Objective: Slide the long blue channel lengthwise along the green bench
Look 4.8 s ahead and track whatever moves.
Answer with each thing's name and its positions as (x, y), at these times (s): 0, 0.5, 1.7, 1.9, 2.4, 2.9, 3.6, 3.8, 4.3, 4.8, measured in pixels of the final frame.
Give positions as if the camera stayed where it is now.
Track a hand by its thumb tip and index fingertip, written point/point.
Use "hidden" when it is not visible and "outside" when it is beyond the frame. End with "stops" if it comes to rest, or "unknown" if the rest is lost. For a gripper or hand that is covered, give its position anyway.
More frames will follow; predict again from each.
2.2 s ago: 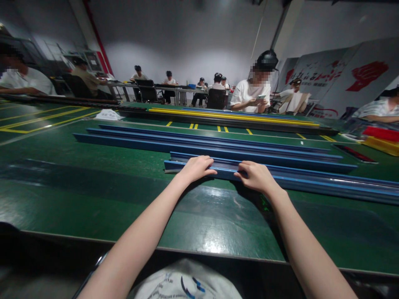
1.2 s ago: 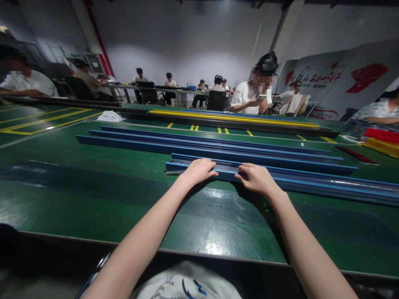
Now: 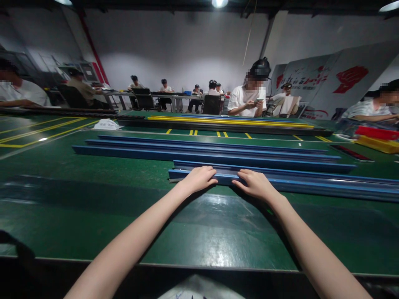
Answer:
long blue channel: (284, 180) (276, 179) (280, 181) (280, 182) (277, 181) stops
left hand: (217, 181)/(213, 178) (207, 181)/(199, 176) (201, 177)/(194, 176) (201, 177)/(190, 175) (200, 177)/(192, 176) (197, 175)/(193, 173) stops

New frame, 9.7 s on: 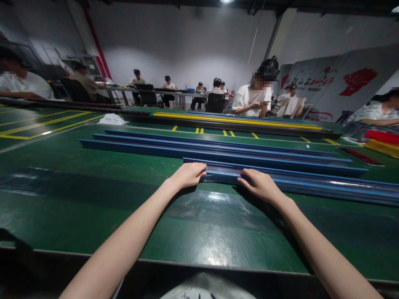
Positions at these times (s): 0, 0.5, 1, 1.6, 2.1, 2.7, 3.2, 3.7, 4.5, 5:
long blue channel: (289, 180) (290, 180) (289, 180) (293, 182) (299, 182) (308, 184) (308, 184) (311, 185) (309, 183) (292, 181)
left hand: (205, 173)/(205, 174) (205, 173)/(204, 174) (204, 174)/(206, 174) (200, 174)/(200, 175) (202, 175)/(199, 176) (220, 178)/(214, 177) (235, 181)/(227, 179) (241, 181)/(236, 179) (231, 179)/(225, 179) (212, 176)/(205, 177)
right hand: (240, 179)/(241, 179) (233, 178)/(234, 179) (225, 178)/(228, 179) (225, 178)/(221, 176) (224, 177)/(226, 178) (239, 179)/(243, 180) (251, 181)/(256, 183) (254, 180)/(258, 182) (245, 179)/(249, 180) (227, 178)/(231, 178)

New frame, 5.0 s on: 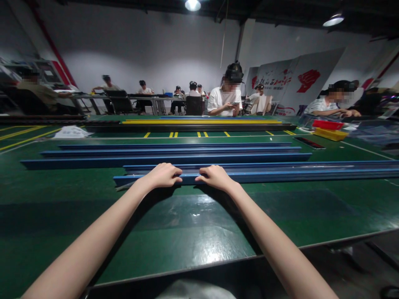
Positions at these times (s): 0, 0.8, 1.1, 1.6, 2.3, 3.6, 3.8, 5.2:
long blue channel: (251, 173) (241, 174) (238, 175) (227, 174) (215, 174) (201, 175) (200, 174) (183, 173)
left hand: (181, 179)/(175, 181) (183, 181)/(182, 176) (181, 179)/(179, 177) (167, 180)/(169, 177) (166, 180)/(164, 177) (183, 179)/(185, 176) (186, 178)/(187, 176) (172, 174)/(173, 174)
right hand: (196, 179)/(201, 178) (198, 177)/(203, 178) (199, 179)/(203, 178) (199, 176)/(204, 177) (210, 177)/(214, 176) (203, 176)/(212, 174) (201, 177)/(209, 174) (212, 174)/(219, 173)

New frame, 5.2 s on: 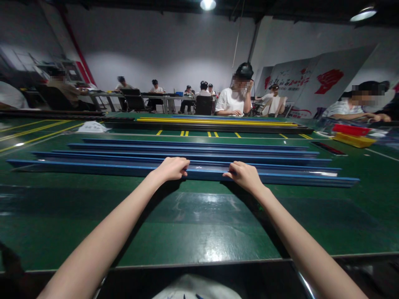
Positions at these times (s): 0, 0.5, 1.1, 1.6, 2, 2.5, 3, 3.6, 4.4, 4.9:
long blue channel: (195, 171) (187, 171) (178, 167) (182, 166) (185, 164) (185, 162) (189, 154) stops
left hand: (184, 172)/(185, 171) (187, 173)/(186, 171) (186, 158)/(185, 159) (172, 158)/(172, 155) (172, 158)/(171, 157) (170, 157)/(171, 155) (170, 151)/(170, 150) (171, 149)/(170, 148) (171, 149)/(171, 149) (186, 139)/(187, 137)
right hand: (223, 174)/(230, 173) (217, 173)/(224, 171) (207, 169)/(214, 168) (209, 169)/(214, 155) (211, 166)/(217, 157) (210, 164)/(216, 157) (206, 157)/(213, 153) (205, 154)/(211, 150) (207, 158)/(212, 151) (214, 141)/(215, 142)

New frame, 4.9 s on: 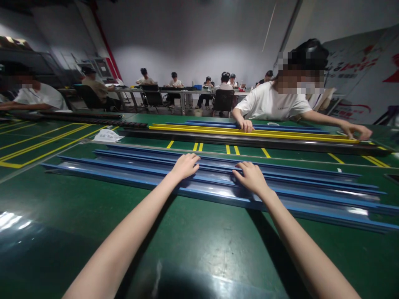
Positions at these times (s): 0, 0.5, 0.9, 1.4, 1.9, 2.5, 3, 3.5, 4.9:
long blue channel: (219, 166) (220, 166) (220, 166) (219, 156) (222, 161) (224, 209) (220, 216) (218, 217) (212, 213)
left hand: (198, 164)/(199, 160) (207, 167)/(212, 157) (210, 169)/(212, 157) (205, 162)/(210, 146) (208, 173)/(210, 151) (203, 232)/(209, 199) (200, 242)/(209, 206) (232, 253)/(229, 212) (235, 247)/(231, 210)
right hand: (234, 171)/(236, 169) (233, 170)/(233, 160) (230, 170)/(231, 159) (228, 163)/(232, 149) (239, 173)/(243, 151) (238, 235)/(243, 202) (233, 247)/(238, 214) (235, 250)/(239, 213) (252, 252)/(261, 223)

